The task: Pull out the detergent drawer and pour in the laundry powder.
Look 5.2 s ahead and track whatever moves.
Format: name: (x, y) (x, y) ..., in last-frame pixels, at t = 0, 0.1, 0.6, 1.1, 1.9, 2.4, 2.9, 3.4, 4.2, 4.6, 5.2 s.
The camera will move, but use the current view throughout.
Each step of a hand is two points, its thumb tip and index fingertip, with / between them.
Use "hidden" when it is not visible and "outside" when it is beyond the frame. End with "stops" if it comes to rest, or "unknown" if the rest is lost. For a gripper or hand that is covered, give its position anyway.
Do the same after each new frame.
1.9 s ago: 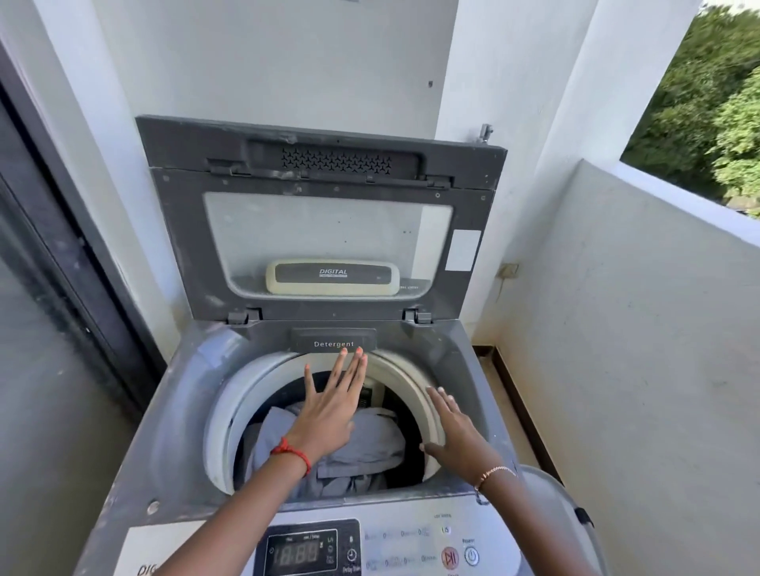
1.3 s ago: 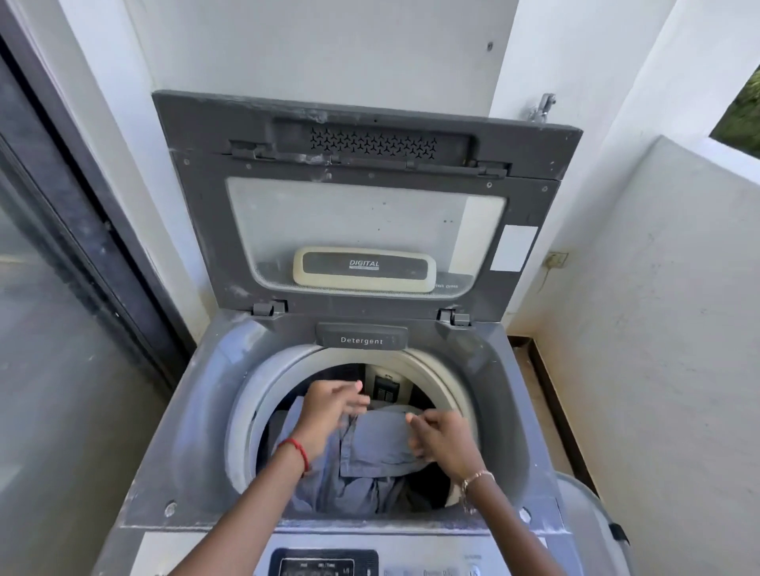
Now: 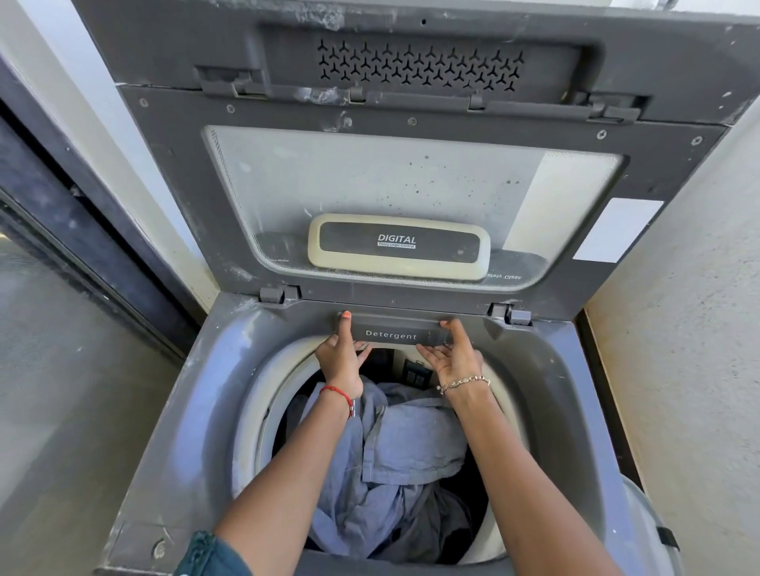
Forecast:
grey detergent drawer: (392, 331) (392, 332) (389, 350) (389, 353) hidden hidden hidden hidden (357, 359) (386, 356) (389, 356)
orange Surf Excel powder packet: hidden hidden hidden hidden hidden hidden hidden hidden (510, 370) (455, 317) (403, 304)
left hand: (348, 314)/(357, 329) (350, 312)/(355, 333) (344, 348)/(338, 369) (376, 353)/(384, 365) outside unknown
right hand: (434, 324)/(437, 333) (435, 321)/(439, 329) (434, 362)/(439, 366) (456, 373)/(447, 375) unknown

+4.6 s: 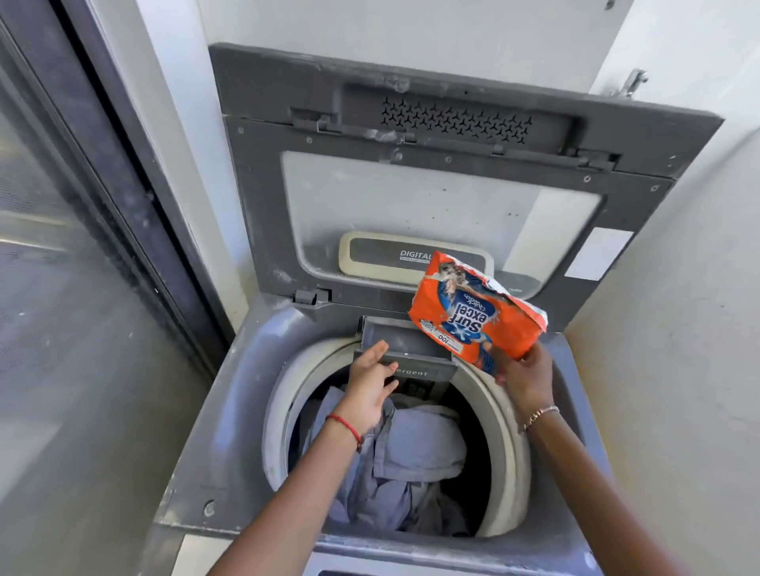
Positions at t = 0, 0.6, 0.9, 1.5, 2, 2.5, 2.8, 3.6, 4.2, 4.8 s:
grey detergent drawer: (406, 353) (407, 355) (407, 355) (405, 355) (405, 352) (388, 343) stops
orange Surf Excel powder packet: (474, 314) (430, 301) (432, 299) (440, 298) (475, 301) (613, 288) outside hidden outside outside
left hand: (390, 370)/(384, 343) (385, 374)/(381, 346) (386, 372)/(381, 346) (384, 375)/(381, 346) (400, 364)/(388, 345) (531, 333)/(538, 318) (747, 316)/outside outside outside outside
right hand: (486, 345)/(496, 342) (463, 318)/(468, 292) (466, 313)/(471, 289) (476, 310)/(480, 287) (489, 327)/(494, 317) (562, 329)/(538, 322) outside outside outside outside

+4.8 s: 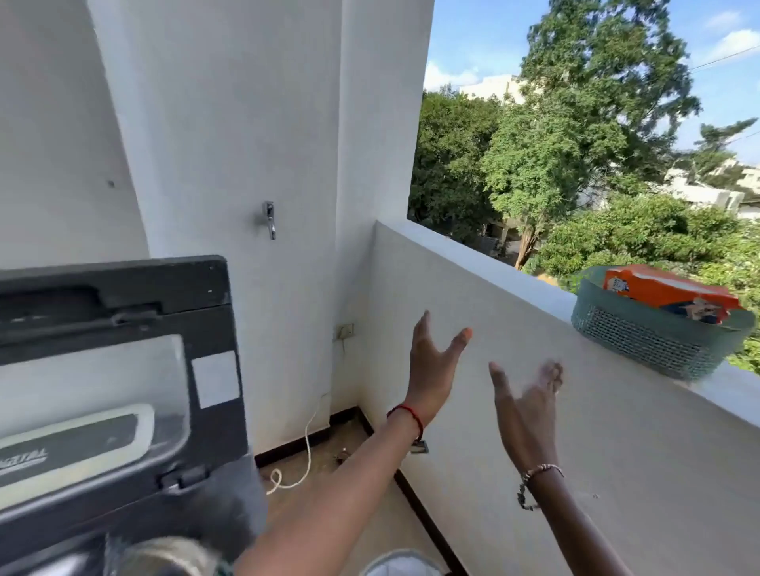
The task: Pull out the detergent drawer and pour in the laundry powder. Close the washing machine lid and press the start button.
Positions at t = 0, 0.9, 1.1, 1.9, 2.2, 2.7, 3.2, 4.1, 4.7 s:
grey detergent drawer: (59, 563) outside outside outside outside stops
washing machine lid with window: (113, 398) (113, 398) (113, 398) (113, 398) (113, 398) (113, 398) (80, 385) outside outside
left hand: (468, 327)/(427, 307) outside outside outside outside outside outside outside outside
right hand: (494, 364)/(554, 356) outside/(121, 570) outside (105, 539)/(111, 549) (60, 483)/(71, 497) outside outside outside outside

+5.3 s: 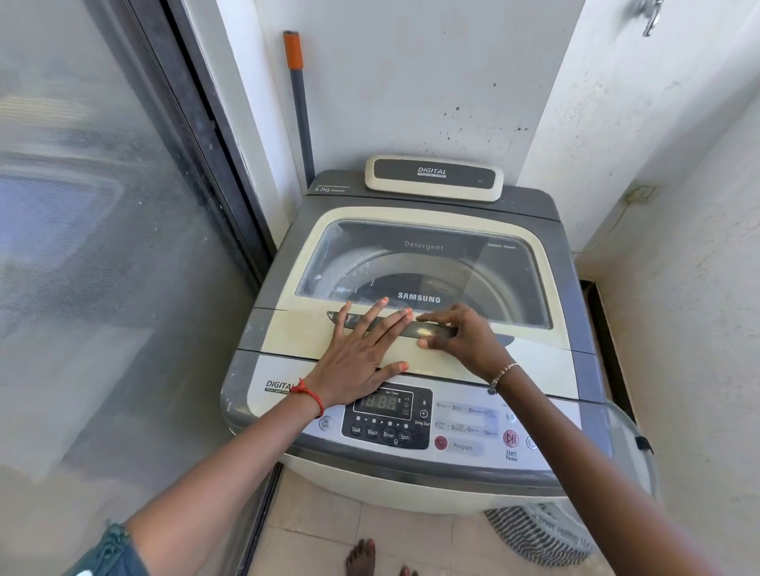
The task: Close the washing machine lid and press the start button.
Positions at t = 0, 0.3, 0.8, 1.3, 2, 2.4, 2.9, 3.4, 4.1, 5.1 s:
left hand: (406, 361)/(408, 310) (406, 362)/(409, 310) (406, 360)/(407, 307) (402, 357)/(406, 307) (401, 356)/(407, 309) (401, 354)/(407, 309) (399, 353)/(408, 309) (398, 350)/(408, 308) (397, 355)/(408, 310) (389, 358)/(411, 336)
right hand: (417, 341)/(417, 315) (418, 347)/(426, 301) (458, 371)/(480, 310) (540, 442)/(589, 391) (531, 437)/(590, 389) (532, 436)/(588, 388) (531, 437)/(593, 391) (395, 428)/(450, 382) (373, 418)/(448, 379) (371, 421)/(433, 365)

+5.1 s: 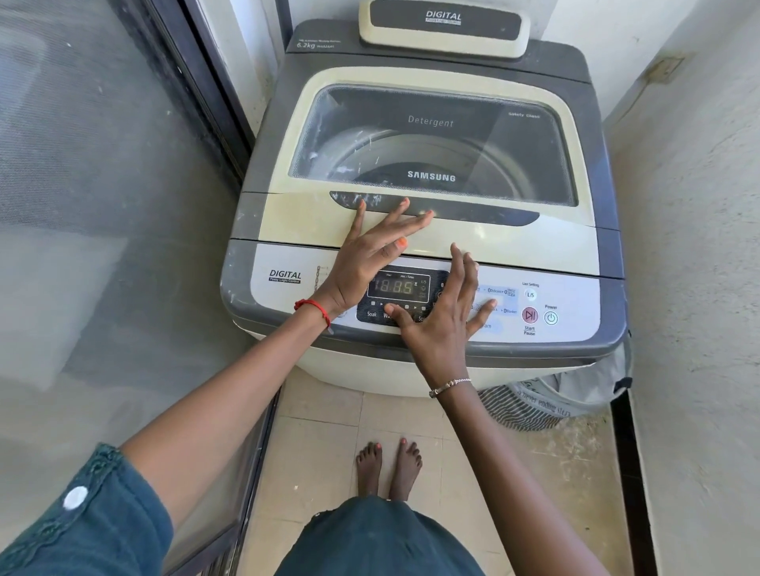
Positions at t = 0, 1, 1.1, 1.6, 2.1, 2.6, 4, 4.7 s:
left hand: (407, 234)/(428, 214) (390, 230)/(428, 225) unknown
right hand: (386, 304)/(453, 243) (365, 287)/(439, 247) unknown

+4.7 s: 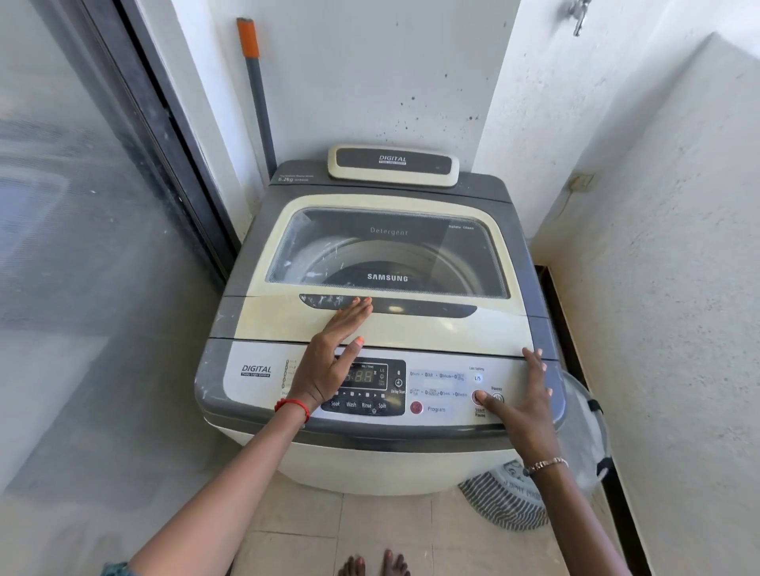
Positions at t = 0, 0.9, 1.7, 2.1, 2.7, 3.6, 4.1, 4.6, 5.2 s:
left hand: (364, 335)/(367, 301) (332, 311)/(328, 278) (324, 292)/(319, 263) (324, 290)/(318, 262) (324, 289)/(315, 261) (324, 291)/(322, 268) stops
right hand: (476, 394)/(522, 346) (456, 299)/(480, 272) (465, 302)/(482, 278) stops

